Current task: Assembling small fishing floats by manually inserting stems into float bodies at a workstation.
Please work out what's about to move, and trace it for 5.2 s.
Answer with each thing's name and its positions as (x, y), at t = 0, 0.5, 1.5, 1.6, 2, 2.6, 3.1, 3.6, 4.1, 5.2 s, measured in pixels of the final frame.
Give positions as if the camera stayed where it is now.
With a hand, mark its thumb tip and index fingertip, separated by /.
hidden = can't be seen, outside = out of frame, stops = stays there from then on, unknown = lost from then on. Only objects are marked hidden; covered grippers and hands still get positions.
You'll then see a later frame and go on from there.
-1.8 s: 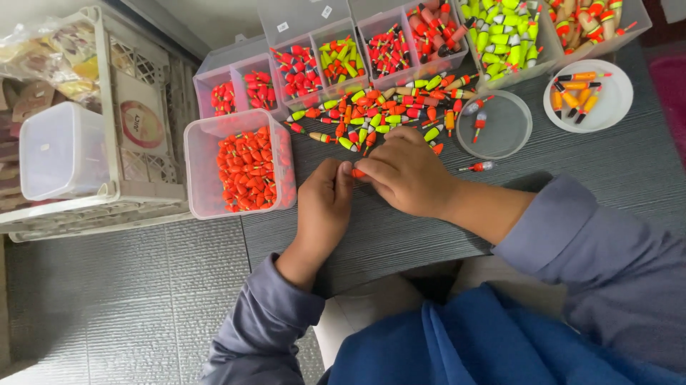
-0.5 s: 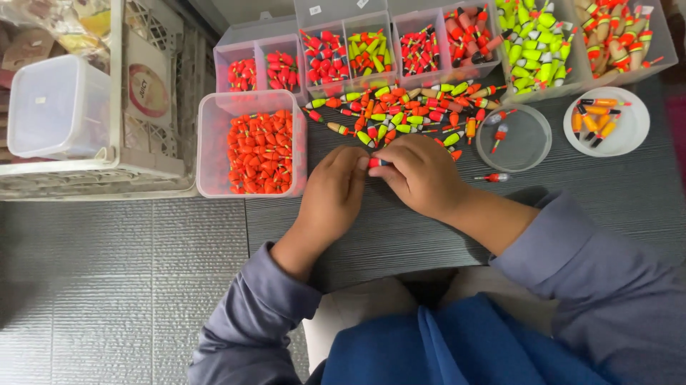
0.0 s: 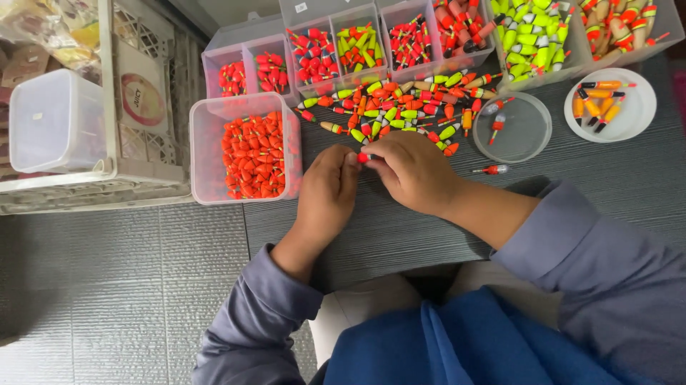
left hand: (350, 153)/(356, 163) (350, 152)/(356, 166) (346, 152)/(357, 169) (351, 153)/(360, 170) (345, 151)/(357, 171) (347, 154)/(357, 173) (354, 155)/(361, 178) (352, 154)/(358, 176) (352, 158)/(360, 177) (382, 198)/(380, 208)
right hand: (369, 161)/(364, 147) (368, 165)/(364, 152) (368, 166)/(362, 149) (368, 167)/(366, 152) (370, 167)/(364, 152) (369, 174)/(375, 165) (369, 173)/(368, 158) (369, 170)/(369, 156) (365, 172)/(369, 157) (329, 77)/(325, 60)

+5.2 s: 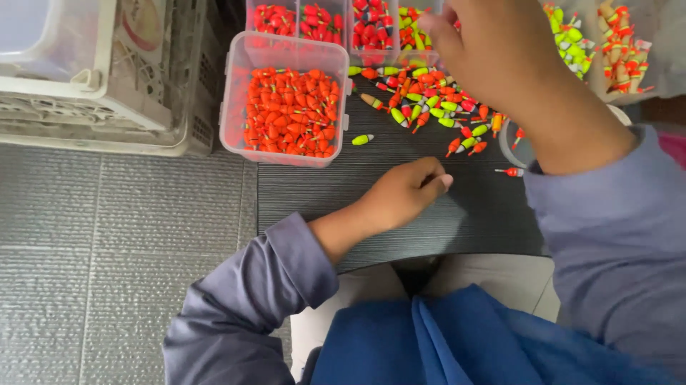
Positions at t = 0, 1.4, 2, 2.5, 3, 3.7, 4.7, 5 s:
red and silver float with stem: (513, 172) (471, 203) (472, 194) (480, 193) (482, 194) stops
left hand: (447, 179)/(438, 190) (503, 183)/(496, 192) (504, 180)/(499, 187) (505, 184)/(500, 184) (506, 183)/(501, 184) (513, 194)/(512, 180) (506, 189)/(505, 178) (509, 190)/(508, 179)
right hand: (443, 39)/(441, 21) (506, 190)/(496, 201) (517, 189)/(504, 201) (520, 187)/(507, 200) (520, 187)/(505, 201) (520, 188)/(505, 202) (518, 184)/(504, 201) (515, 184)/(500, 202)

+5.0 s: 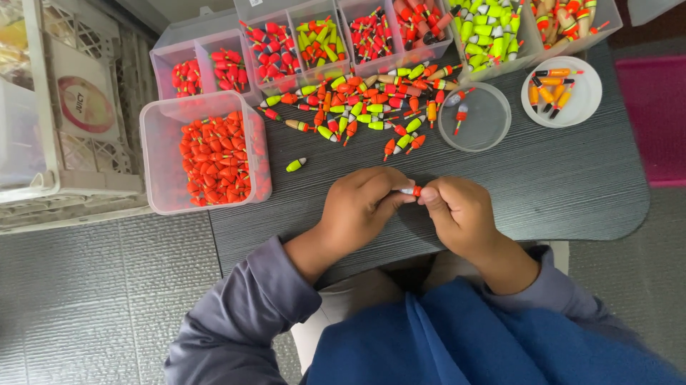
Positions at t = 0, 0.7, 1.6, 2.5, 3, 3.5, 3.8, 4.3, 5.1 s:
red and silver float with stem: (413, 191) (413, 193) hidden (469, 123) stops
small black float with lime tip: hidden hidden hidden (500, 102) hidden hidden hidden hidden (479, 130)
black, lime and silver float: hidden hidden hidden hidden hidden hidden hidden (393, 105) (470, 110)
left hand: (415, 194)/(409, 184) (411, 189)/(411, 182) (409, 206)/(408, 158) (404, 198)/(394, 153) (403, 199)/(393, 153) (398, 195)/(384, 149) (391, 196)/(381, 152) (394, 200)/(384, 153) (395, 196)/(381, 146)
right hand: (428, 184)/(422, 202) (427, 178)/(420, 200) (412, 132)/(414, 131) (508, 110)/(497, 101) (461, 107)/(464, 88) (380, 91)/(383, 95) (379, 118)/(380, 110) (398, 115)/(392, 96) (474, 119)/(474, 105)

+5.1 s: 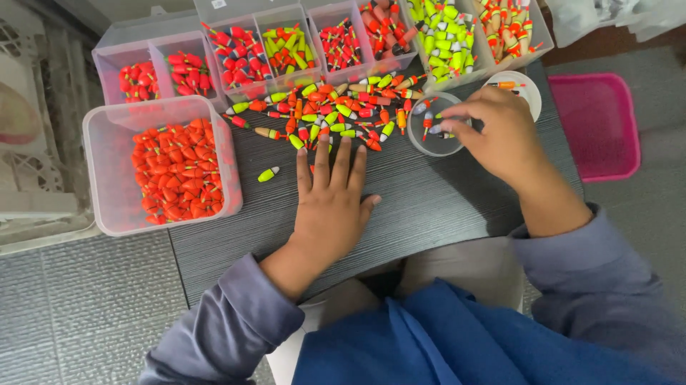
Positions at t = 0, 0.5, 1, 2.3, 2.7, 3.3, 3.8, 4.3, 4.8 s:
black and lime striped float: hidden hidden (348, 96) hidden hidden (442, 144) stops
orange float: (373, 144) (373, 144) (373, 144) (369, 147) (362, 152) (356, 148) (359, 150) (356, 153) (356, 155)
left hand: (377, 199)/(360, 150) (380, 201)/(365, 151) (381, 206)/(368, 156) (348, 163)/(348, 135) (346, 163)/(344, 158) (338, 157)/(343, 154) (343, 154)/(347, 151) (345, 150)/(347, 148) (345, 151)/(348, 154)
right hand: (446, 123)/(445, 110) (356, 86)/(354, 88) (353, 99)/(345, 82) (372, 157)/(374, 140) (361, 157)/(359, 144) (351, 152)/(352, 142) (356, 154)/(354, 140) (358, 152)/(357, 143) (356, 154)/(356, 146)

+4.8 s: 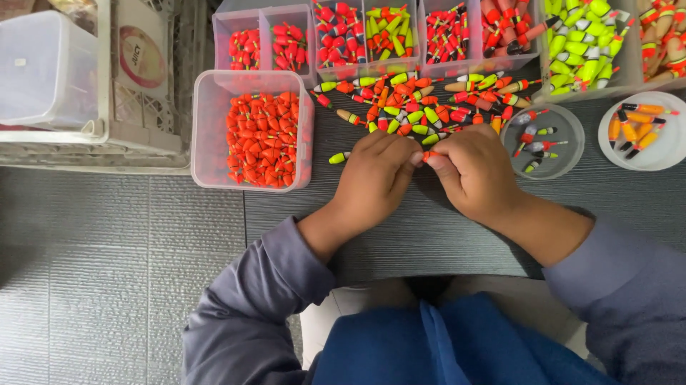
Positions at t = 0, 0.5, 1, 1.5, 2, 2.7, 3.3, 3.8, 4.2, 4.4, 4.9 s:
orange float: hidden hidden hidden hidden hidden (389, 165) (389, 165) (396, 155) (423, 156) stops
left hand: (418, 153)/(420, 156) (419, 153)/(419, 156) (414, 148)/(415, 151) (418, 152)/(414, 152) (417, 149)/(415, 150) (282, 134)/(277, 146) (419, 196)/(406, 199) (393, 167)/(382, 162) (407, 158)/(406, 154) stops
right hand: (429, 157)/(431, 148) (428, 159)/(430, 153) (427, 159)/(433, 157) (428, 158)/(430, 150) (426, 158)/(425, 140) (409, 159)/(406, 139) (473, 125)/(461, 107) (459, 121)/(462, 116) (418, 158)/(423, 147) (419, 155)/(427, 145) (413, 163)/(419, 140)

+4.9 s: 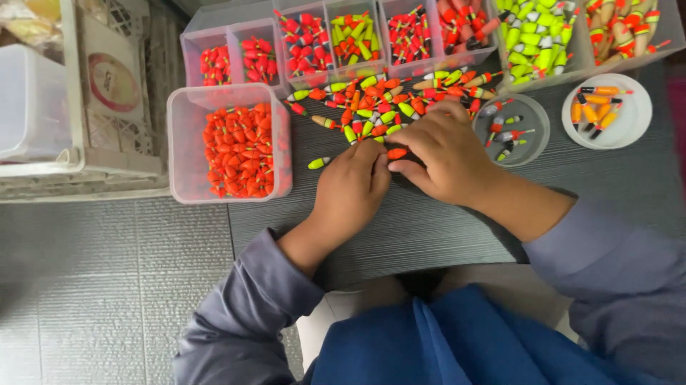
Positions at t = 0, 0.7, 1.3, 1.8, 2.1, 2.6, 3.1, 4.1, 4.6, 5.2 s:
orange float: hidden hidden hidden hidden hidden hidden hidden hidden (380, 136) (392, 157)
left hand: (382, 156)/(383, 156) (378, 162)/(381, 162) (383, 158)/(387, 154) (384, 156)/(389, 157) (382, 154)/(389, 158) (387, 157)/(390, 159) (386, 159)/(388, 160) (267, 148)/(250, 150) (383, 164)/(382, 150) (377, 155)/(381, 149)
right hand: (389, 162)/(392, 139) (396, 157)/(402, 149) (397, 161)/(404, 146) (394, 162)/(396, 139) (397, 156)/(395, 143) (394, 159)/(396, 145) (397, 161)/(397, 147) (432, 110)/(430, 97) (406, 122)/(409, 101) (389, 158)/(386, 145)

